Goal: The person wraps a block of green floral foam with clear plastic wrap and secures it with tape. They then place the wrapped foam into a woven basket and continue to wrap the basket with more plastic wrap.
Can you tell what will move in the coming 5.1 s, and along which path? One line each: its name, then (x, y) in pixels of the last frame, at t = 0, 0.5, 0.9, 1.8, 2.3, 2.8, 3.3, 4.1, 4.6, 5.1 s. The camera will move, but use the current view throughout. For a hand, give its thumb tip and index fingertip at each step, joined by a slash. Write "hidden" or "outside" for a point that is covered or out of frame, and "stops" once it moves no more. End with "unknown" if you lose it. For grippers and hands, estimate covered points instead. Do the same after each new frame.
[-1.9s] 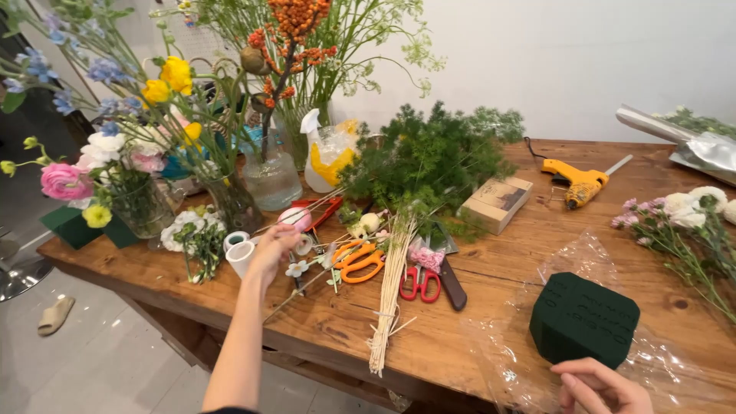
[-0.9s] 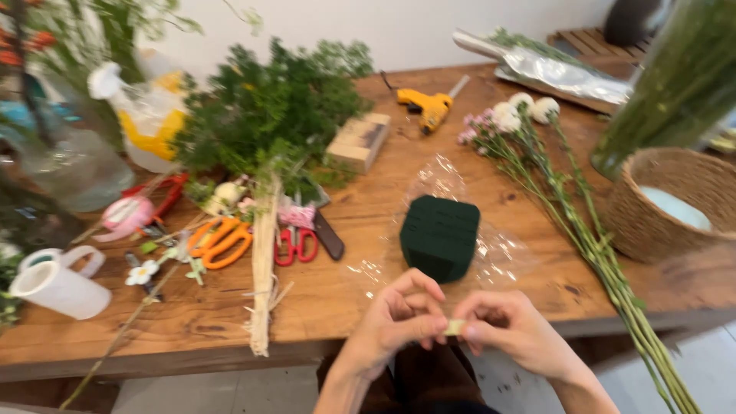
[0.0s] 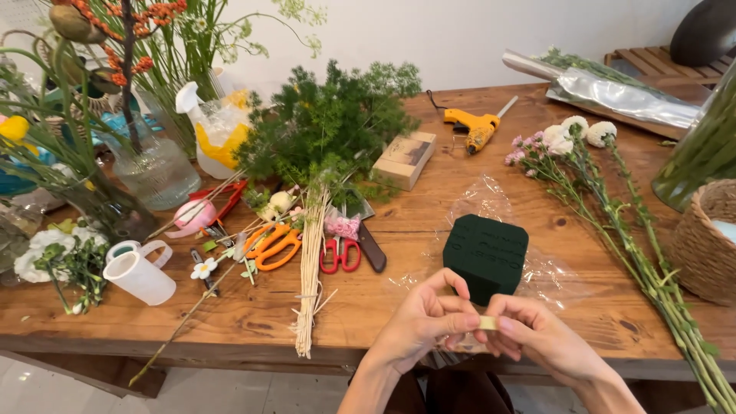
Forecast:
small roll of clear tape: (486, 323) (498, 323) (494, 322) (497, 327) (509, 335) (500, 327) (494, 313) (484, 309) (464, 313) (341, 340)
left hand: (476, 322)/(462, 299) (482, 321)/(470, 299) (483, 321)/(466, 298) (489, 330)/(472, 302) (498, 327)/(481, 306) (485, 322)/(468, 301) (477, 322)/(471, 295) (486, 325)/(483, 318) (488, 314)/(480, 302) (342, 319)/(342, 322)
right hand: (493, 321)/(490, 339) (516, 318)/(507, 335) (507, 315)/(501, 336) (516, 324)/(512, 337) (528, 328)/(516, 343) (519, 320)/(509, 337) (514, 301)/(508, 326) (500, 311)/(498, 314) (497, 304)/(494, 317) (596, 315)/(609, 270)

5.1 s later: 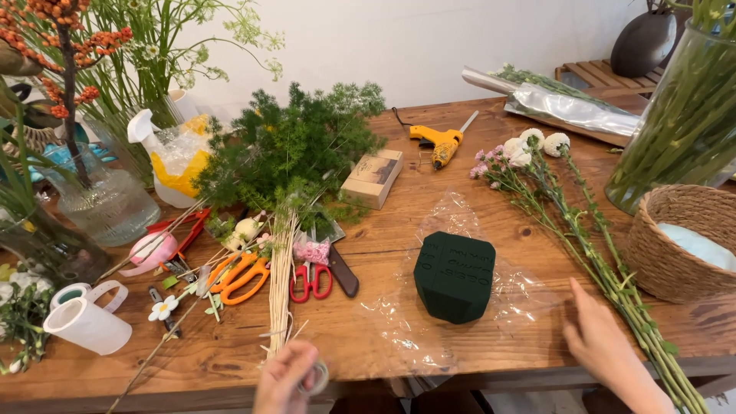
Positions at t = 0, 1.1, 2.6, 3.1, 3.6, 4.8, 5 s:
small roll of clear tape: (314, 376) (441, 320) (440, 220) (439, 220) hidden hidden hidden
green floral foam block: (454, 276) (455, 274) (454, 243) (449, 245) (446, 265) stops
clear plastic wrap sheet: (453, 299) (452, 289) (445, 250) (440, 251) (441, 285) (445, 295) (446, 293)
left hand: (314, 354)/(314, 356) (460, 304)/(442, 309) (462, 215)/(444, 211) (461, 215)/(450, 215) (431, 338)/(435, 340) (459, 309)/(438, 320) (458, 310)/(418, 294)
right hand: (565, 324)/(572, 279) (435, 340)/(505, 276) (454, 295)/(513, 217) (449, 296)/(516, 214) (448, 297)/(503, 215) (449, 300)/(495, 219) (449, 299)/(491, 219)

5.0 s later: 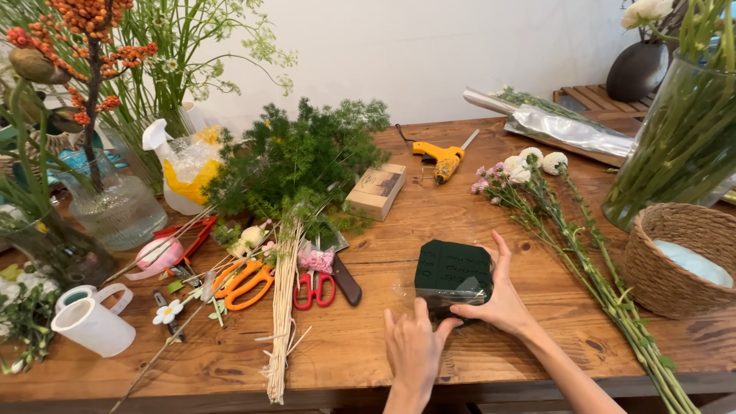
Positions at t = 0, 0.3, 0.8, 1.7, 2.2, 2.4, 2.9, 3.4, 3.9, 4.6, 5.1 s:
green floral foam block: (453, 276) (453, 278) (450, 280) (456, 284) (457, 283) (457, 283) (457, 284) (458, 284) (461, 276) (451, 254) (444, 280)
clear plastic wrap sheet: (453, 297) (453, 300) (450, 303) (455, 312) (457, 310) (456, 310) (454, 314) (456, 313) (461, 305) (477, 293) (438, 306)
left hand: (460, 320)/(421, 304) (418, 318)/(419, 314) (408, 325)/(397, 297) (409, 293)/(414, 280) (415, 296)/(420, 276) (408, 282)/(416, 288) (415, 278)/(415, 271) (399, 246)/(420, 233) (469, 241)/(472, 231) (543, 280)/(546, 276) (505, 334)/(510, 316)
right hand: (452, 308)/(495, 231) (452, 307)/(492, 232) (453, 307)/(489, 233) (467, 312)/(481, 233) (467, 313)/(481, 233) (468, 313)/(480, 231) (470, 313)/(474, 234) (472, 310)/(475, 233) (476, 307)/(475, 227) (463, 308)/(472, 227) (464, 302)/(468, 234)

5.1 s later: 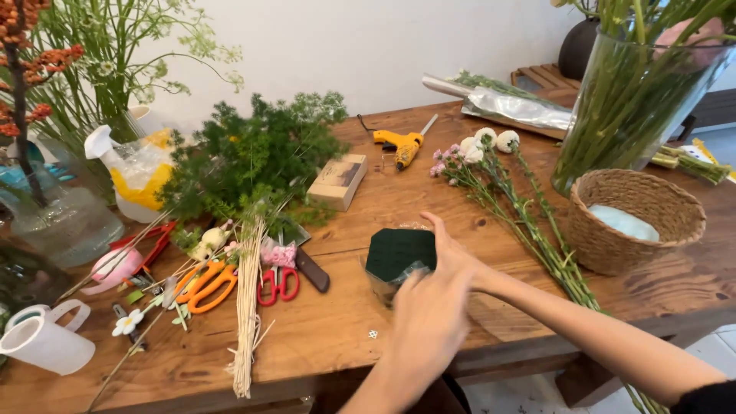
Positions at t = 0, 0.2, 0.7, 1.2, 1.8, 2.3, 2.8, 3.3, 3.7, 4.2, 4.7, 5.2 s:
green floral foam block: (401, 260) (400, 267) (397, 267) (395, 267) (394, 269) (392, 268) (387, 267) (384, 263) (385, 263) (401, 270) (402, 270) (407, 274)
clear plastic wrap sheet: (397, 285) (398, 289) (393, 286) (395, 286) (392, 292) (390, 289) (384, 288) (382, 283) (380, 282) (404, 295) (404, 298) (409, 301)
left hand: (457, 304)/(461, 287) (426, 336)/(424, 304) (417, 306)/(420, 307) (405, 311)/(400, 302) (460, 329)/(462, 308) (463, 346)/(450, 354) (377, 326)/(361, 307) (378, 310)/(356, 282) (367, 297)/(360, 294) (357, 312)/(359, 298) (350, 250)/(348, 236) (376, 244)/(392, 238)
right hand: (420, 278)/(421, 213) (404, 299)/(419, 214) (400, 300)/(419, 221) (413, 318)/(402, 240) (407, 306)/(416, 218) (404, 306)/(414, 221) (394, 306)/(416, 224) (390, 304)/(412, 224) (384, 305)/(411, 221) (405, 305)/(425, 219) (413, 306)/(421, 223) (420, 309)/(423, 216)

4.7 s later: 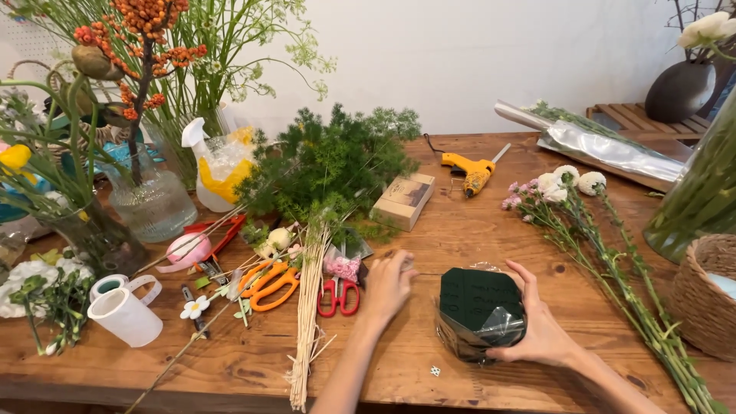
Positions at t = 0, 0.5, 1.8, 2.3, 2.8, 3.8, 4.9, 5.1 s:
small roll of clear tape: hidden hidden (475, 366) hidden hidden hidden (456, 340) (466, 356)
green floral foam block: (480, 309) (485, 314) (523, 315) (531, 331) (522, 328) (537, 323) (522, 314) (517, 312)
clear plastic wrap sheet: (478, 340) (485, 345) (503, 352) (510, 365) (504, 357) (529, 358) (509, 331) (509, 332)
left hand: (417, 275)/(418, 260) (448, 274)/(467, 270) (493, 374)/(483, 347) (455, 306)/(451, 300) (463, 301)/(461, 288) (490, 281)/(497, 271) (487, 362)/(481, 325) (479, 374)/(489, 349)
right hand: (489, 351)/(506, 261) (499, 357)/(509, 254) (483, 328)/(479, 330) (505, 343)/(502, 351) (484, 368)/(607, 328) (541, 365)/(571, 273) (492, 361)/(605, 303) (498, 362)/(589, 286)

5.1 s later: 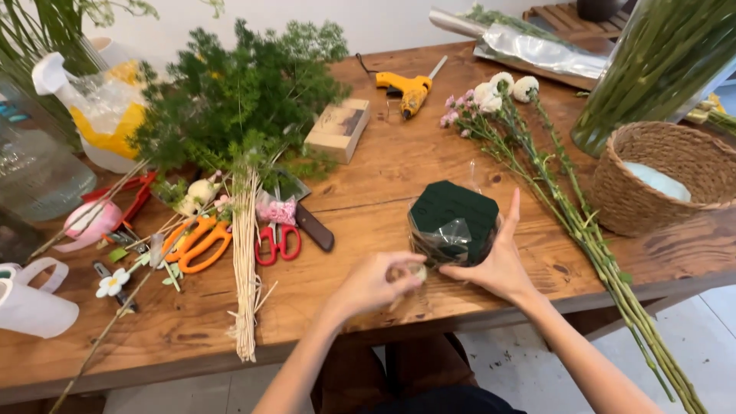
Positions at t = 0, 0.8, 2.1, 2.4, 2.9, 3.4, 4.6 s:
small roll of clear tape: (408, 274) hidden (407, 294) (408, 286) (409, 273) (410, 260) hidden
green floral foam block: (453, 224) (443, 228) (454, 237) (452, 234) (454, 234) (459, 228) (472, 226)
clear plastic wrap sheet: (446, 244) (442, 250) (452, 271) (447, 269) (448, 269) (456, 264) (462, 257)
left hand: (421, 288)/(429, 263) (406, 214)/(425, 193) (427, 302)/(416, 284) (377, 247)/(376, 241) (403, 234)/(400, 233) (426, 274)/(416, 237) (376, 237)/(387, 234)
right hand: (438, 273)/(518, 188) (448, 276)/(484, 176) (468, 276)/(497, 174) (470, 272)/(477, 176) (479, 271)/(475, 173) (448, 285)/(534, 229) (460, 264)/(529, 193)

